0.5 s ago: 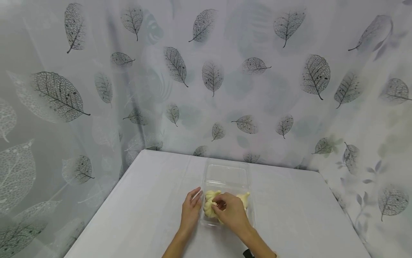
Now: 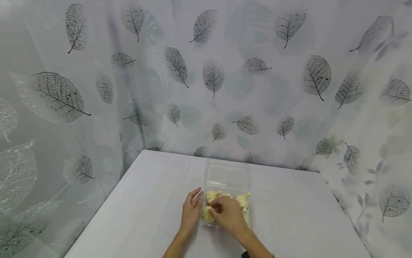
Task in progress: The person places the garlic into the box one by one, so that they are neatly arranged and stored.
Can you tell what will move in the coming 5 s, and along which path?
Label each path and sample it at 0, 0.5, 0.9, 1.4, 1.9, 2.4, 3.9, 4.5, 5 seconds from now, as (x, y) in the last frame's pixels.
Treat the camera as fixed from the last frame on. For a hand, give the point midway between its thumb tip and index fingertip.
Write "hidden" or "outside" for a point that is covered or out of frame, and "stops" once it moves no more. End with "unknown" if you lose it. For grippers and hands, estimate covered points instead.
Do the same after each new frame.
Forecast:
left hand: (202, 194) (202, 194) (202, 194) (201, 188) (203, 180) (206, 178) (207, 175) (207, 179) (207, 181)
right hand: (213, 209) (212, 210) (214, 208) (226, 201) (248, 190) (260, 181) (254, 185) (254, 186) (252, 188)

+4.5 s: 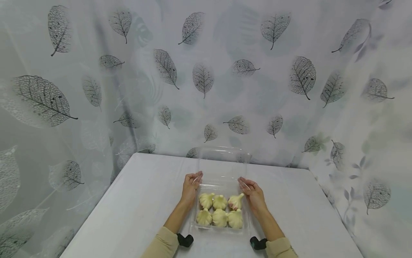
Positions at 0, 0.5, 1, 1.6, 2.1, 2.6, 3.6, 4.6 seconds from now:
clear plastic clamshell box: (220, 201) (221, 203) (220, 208) stops
left hand: (199, 180) (200, 182) (199, 185) (198, 186) (197, 189) (197, 196) (192, 211) (195, 225)
right hand: (246, 185) (244, 187) (247, 190) (249, 194) (251, 198) (251, 205) (254, 217) (252, 231)

